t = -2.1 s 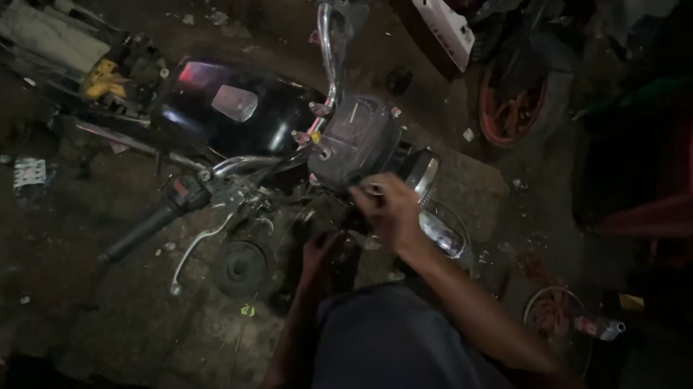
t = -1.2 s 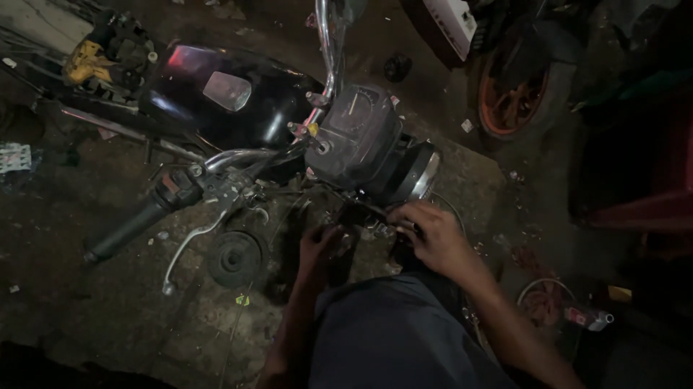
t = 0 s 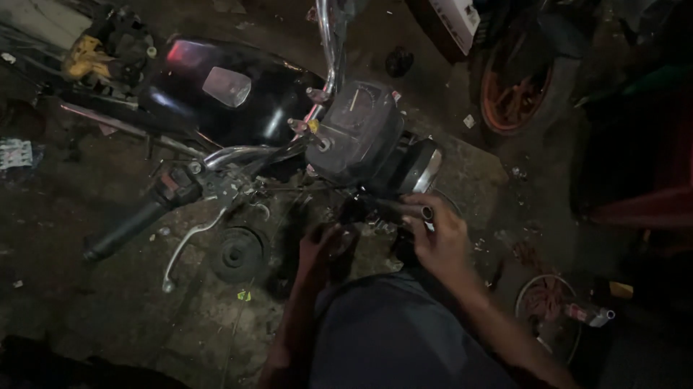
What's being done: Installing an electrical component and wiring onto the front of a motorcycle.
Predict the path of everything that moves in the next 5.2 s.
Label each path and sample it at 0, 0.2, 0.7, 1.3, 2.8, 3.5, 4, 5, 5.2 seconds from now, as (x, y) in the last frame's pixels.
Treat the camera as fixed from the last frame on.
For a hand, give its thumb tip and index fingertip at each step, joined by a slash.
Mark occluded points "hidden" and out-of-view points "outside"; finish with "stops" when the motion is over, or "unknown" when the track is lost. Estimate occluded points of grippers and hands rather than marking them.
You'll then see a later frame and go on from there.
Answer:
steel wrench: (396, 205) (391, 210) (391, 199) (400, 193) (398, 203) (381, 212) (367, 190) (439, 214) (452, 218)
clear-lens turn signal: (339, 239) (337, 239) (342, 234) (337, 239) (334, 237) (331, 238) (334, 236) (357, 239) (358, 248)
left hand: (337, 228)/(336, 223) (339, 229)/(338, 226) (344, 227)/(342, 221) (334, 228)/(335, 228) (334, 230)/(333, 225) (337, 233)/(333, 230) (339, 231)/(334, 227) (348, 237)/(331, 224) (353, 262)/(343, 236)
right hand: (408, 216)/(412, 198) (402, 217)/(406, 204) (399, 206)/(396, 187) (401, 203)/(405, 183) (400, 199)/(416, 199) (388, 222)/(402, 220) (370, 193)/(371, 203) unknown

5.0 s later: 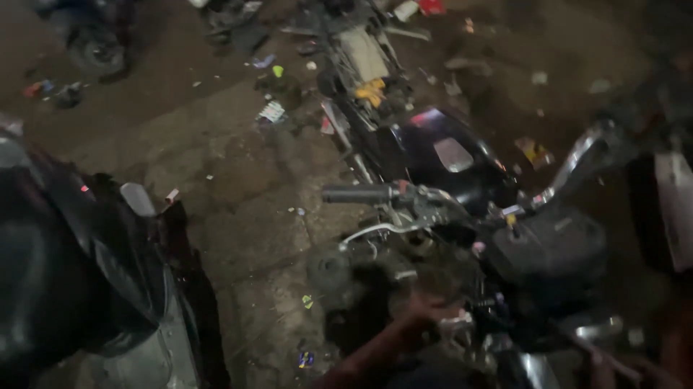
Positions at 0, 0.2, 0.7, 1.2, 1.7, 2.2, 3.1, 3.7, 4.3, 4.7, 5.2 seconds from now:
steel wrench: (578, 356) (589, 373) (544, 337) (529, 325) (540, 298) (565, 311) (542, 322) (528, 309) (560, 334) (540, 355) (529, 358)
left hand: (454, 312)/(446, 291) (435, 338)/(445, 310) (452, 303)/(450, 310) (454, 301)/(452, 307) (453, 304)/(451, 308) (461, 299)/(457, 306) (451, 306)/(443, 317) (437, 324)/(454, 303) (453, 307)/(444, 294) (452, 309)/(443, 302) (452, 315)/(444, 312)

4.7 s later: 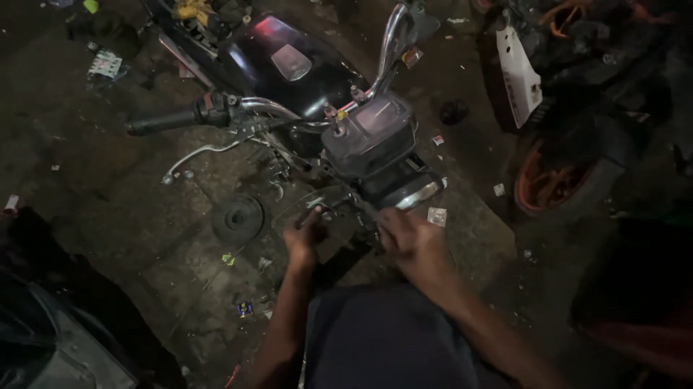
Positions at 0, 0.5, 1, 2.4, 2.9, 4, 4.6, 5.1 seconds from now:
steel wrench: (372, 214) (371, 221) (373, 221) (399, 216) (384, 214) (389, 217) (357, 175) (392, 215)
clear-lens turn signal: (319, 220) (324, 224) (322, 226) (334, 229) (333, 230) stops
left hand: (317, 211)/(314, 209) (321, 216)/(318, 217) (321, 216)/(321, 216) (326, 220)/(326, 222) (327, 222)/(330, 228) (328, 220)/(334, 224) (327, 222)/(334, 228) (325, 222)/(333, 230)
right hand: (383, 236)/(381, 215) (379, 237)/(380, 222) (380, 230)/(378, 217) (396, 222)/(403, 206) (389, 230)/(391, 214) (392, 232)/(394, 215) (356, 178)/(359, 163) (391, 223)/(402, 212)

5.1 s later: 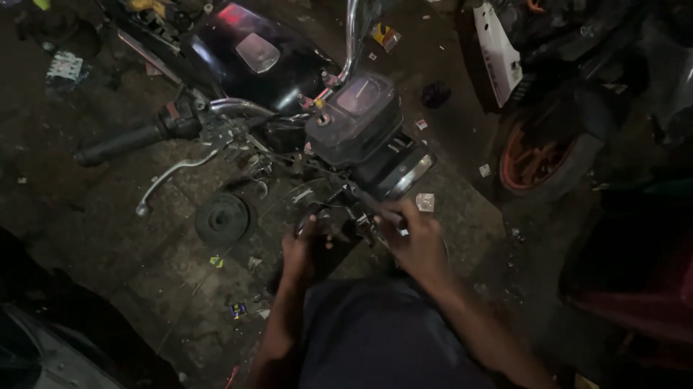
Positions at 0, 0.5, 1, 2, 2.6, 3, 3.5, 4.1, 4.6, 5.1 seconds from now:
steel wrench: (380, 210) (384, 198) (378, 196) (436, 205) (470, 219) (428, 200) (382, 192) (358, 161) (423, 170) (531, 183)
clear-lens turn signal: (317, 226) (321, 225) (323, 224) (320, 224) (323, 217) (323, 216) (324, 217) (330, 217) (336, 219) (348, 213)
left hand: (313, 217)/(322, 225) (316, 220)/(322, 223) (318, 220)/(319, 220) (328, 225)/(320, 219) (320, 217)/(318, 217) (322, 217)/(321, 217) (318, 215)/(319, 218) (324, 216)/(325, 219) (320, 218)/(320, 218) (337, 214)/(314, 218)
right hand: (379, 218)/(390, 206) (380, 199)/(393, 201) (371, 197)/(391, 204) (449, 200)/(464, 208) (470, 213)/(485, 220) (429, 206)/(442, 200) (390, 197)/(386, 190) (367, 171)/(352, 144) (428, 179)/(453, 159) (543, 191)/(583, 184)

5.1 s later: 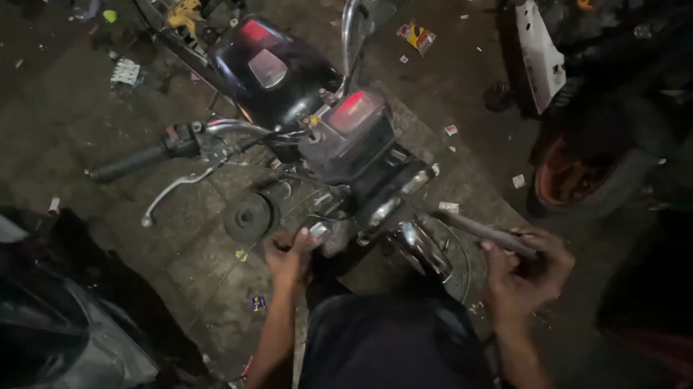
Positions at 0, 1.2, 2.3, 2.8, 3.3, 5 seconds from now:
steel wrench: (476, 229) (441, 238) hidden hidden (343, 251) hidden
clear-lens turn signal: (316, 232) (271, 207) stops
left hand: (305, 233)/(285, 234) (406, 241)/(394, 213) (441, 248)/(427, 246) (364, 302)/(345, 298) (389, 292)/(377, 296) outside
right hand: (490, 239)/(528, 238) (463, 244)/(487, 232) unknown

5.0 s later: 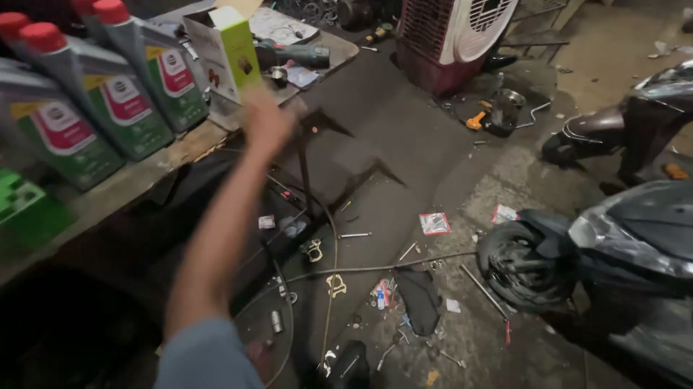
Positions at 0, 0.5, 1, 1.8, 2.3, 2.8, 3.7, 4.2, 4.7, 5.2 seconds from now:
green and white cardboard box: (225, 54) (232, 61) (386, 160) outside outside outside outside stops
left hand: (303, 111)/(269, 92) (233, 51)/(201, 24) (351, 215)/(366, 198) outside unknown

